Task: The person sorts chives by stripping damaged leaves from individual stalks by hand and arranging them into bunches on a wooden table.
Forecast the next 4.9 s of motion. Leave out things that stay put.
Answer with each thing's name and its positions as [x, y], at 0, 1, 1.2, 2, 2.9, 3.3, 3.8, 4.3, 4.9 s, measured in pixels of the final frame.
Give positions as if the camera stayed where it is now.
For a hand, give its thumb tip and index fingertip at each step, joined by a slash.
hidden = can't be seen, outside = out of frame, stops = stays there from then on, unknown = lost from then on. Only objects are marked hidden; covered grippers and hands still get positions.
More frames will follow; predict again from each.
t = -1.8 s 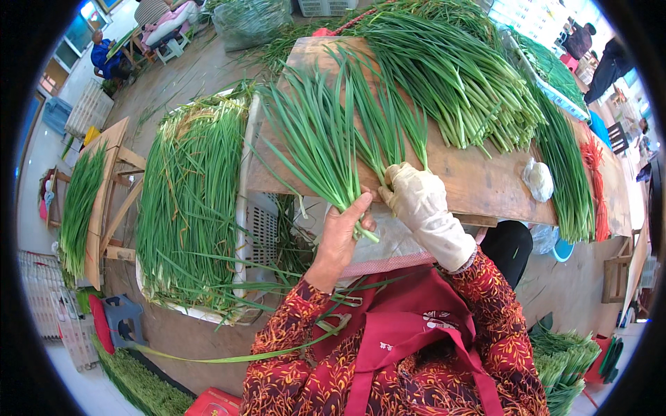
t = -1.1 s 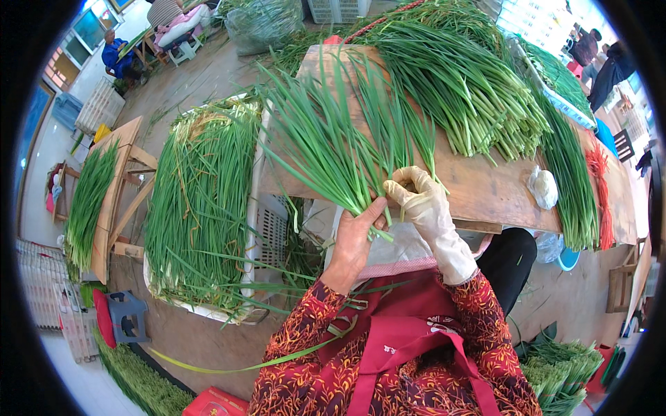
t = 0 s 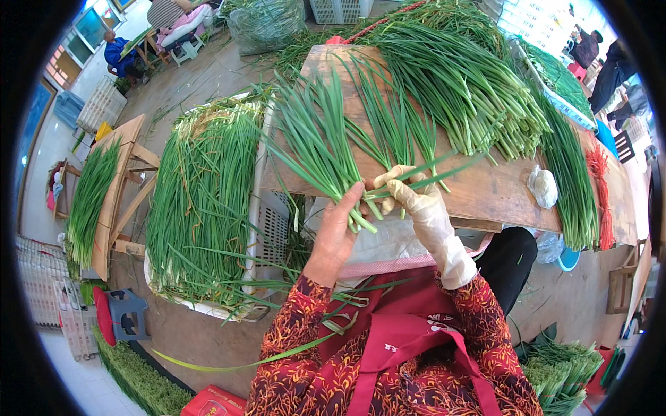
bunch of green chives: [325, 151] [327, 147] [332, 152] [336, 147] [257, 124] [318, 147] [139, 83] [334, 151] [343, 162]
few loose chive stalks: [395, 127] [395, 127] [395, 127] [395, 127] [395, 127] [395, 127] [405, 133] [426, 129] [426, 129]
left hand: [357, 186]/[365, 185] [373, 189]/[375, 184] [378, 188]/[377, 182] [376, 197]/[372, 183] [313, 153]/[319, 145] [355, 172]/[361, 163] [215, 58]/[206, 47] [380, 187]/[379, 184] [402, 197]/[399, 190]
right hand: [391, 184]/[388, 179] [398, 182]/[408, 173] [397, 182]/[407, 181] [375, 183]/[384, 182] [387, 201]/[385, 193] [407, 207]/[427, 201] [430, 192]/[435, 197] [411, 195]/[416, 190] [408, 202]/[413, 200]

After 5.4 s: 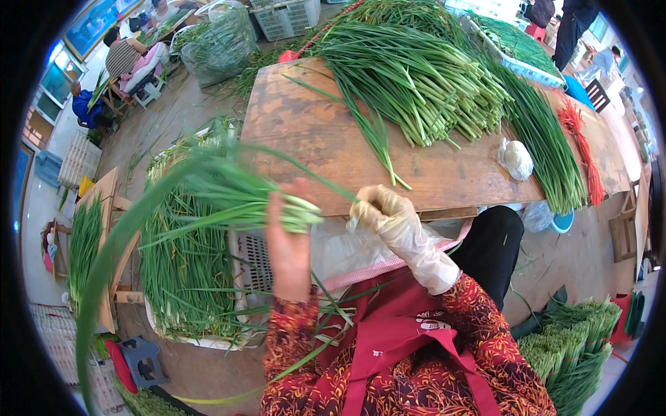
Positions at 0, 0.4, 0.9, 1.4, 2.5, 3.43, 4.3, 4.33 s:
bunch of green chives: [234, 198] [239, 198] [298, 154] [263, 158] [325, 170] [331, 191] [460, 147] [468, 142]
few loose chive stalks: [373, 135] [369, 132] [353, 136] [365, 134] [365, 173] hidden hidden hidden
left hand: [276, 195]/[286, 186] [282, 200]/[286, 199] [359, 180]/[355, 171] [323, 175]/[319, 166] [387, 204]/[394, 192] [414, 217]/[413, 207] [519, 230]/[530, 198] [527, 204]/[537, 180]
right hand: [364, 202]/[359, 199] [389, 174]/[405, 167] [382, 184]/[379, 184] [358, 208]/[362, 201] [397, 210]/[400, 215] [437, 209]/[443, 187] [509, 269]/[505, 280] [516, 260]/[513, 271]

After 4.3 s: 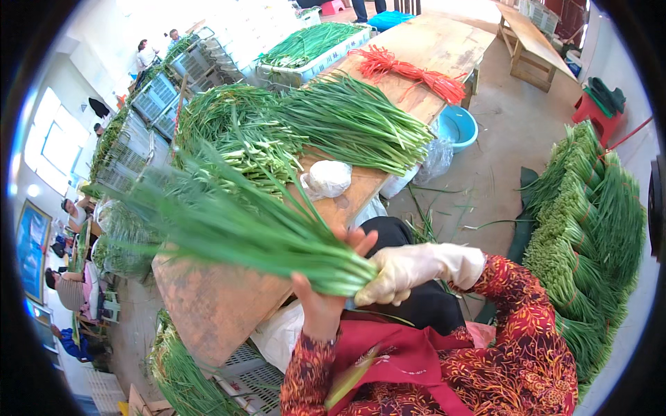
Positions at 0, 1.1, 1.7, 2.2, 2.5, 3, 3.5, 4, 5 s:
bunch of green chives: [260, 234] [349, 141] [336, 135] [336, 135] [336, 135] hidden hidden hidden hidden
thick bunch of green chives: hidden hidden hidden hidden hidden [201, 242] [197, 244] [194, 260] [171, 284]
left hand: [297, 273]/[320, 213] [380, 126]/[385, 111] [380, 123]/[384, 111] [377, 120]/[382, 113] [375, 119]/[373, 106] [310, 269]/[297, 253] [225, 247]/[234, 240] [227, 260]/[231, 255] [182, 319]/[186, 299]
right hand: [363, 295]/[378, 299] [403, 168]/[407, 182] [399, 150]/[398, 129] [417, 114]/[409, 111] [398, 125]/[393, 124] [306, 239]/[301, 231] [241, 246]/[255, 234] [228, 274]/[236, 259] [229, 264]/[205, 238]

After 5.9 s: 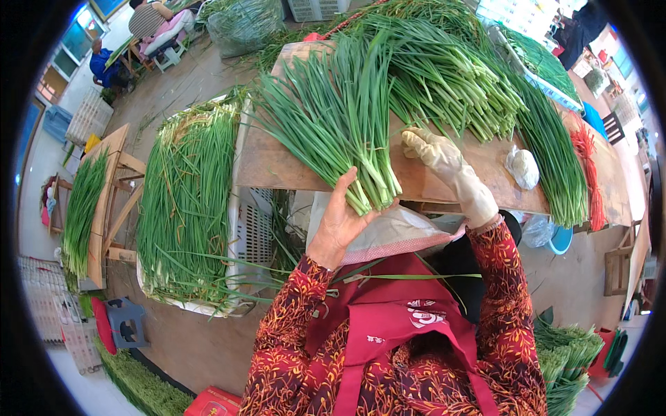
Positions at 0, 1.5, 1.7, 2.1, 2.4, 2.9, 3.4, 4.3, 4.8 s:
thick bunch of green chives: [338, 130] [234, 123] [295, 140] [315, 159] [302, 166] [322, 196] [322, 182] [275, 37] [226, 142]
small bunch of green chives: hidden [411, 68] [394, 86] [385, 113] stops
left hand: [355, 170]/[378, 164] [268, 159]/[285, 134] [343, 183]/[356, 165] [366, 227]/[386, 211] [373, 244]/[396, 242] [328, 213]/[342, 206] [324, 208]/[339, 204] [317, 74]/[316, 40] [160, 107]/[167, 100]
right hand: [405, 145]/[409, 126] [433, 118]/[445, 87] [426, 143]/[439, 105] [369, 199]/[377, 203] [347, 216]/[339, 222] [378, 271]/[381, 266] [354, 228]/[358, 218] [292, 91]/[288, 72] [373, 158]/[369, 168]

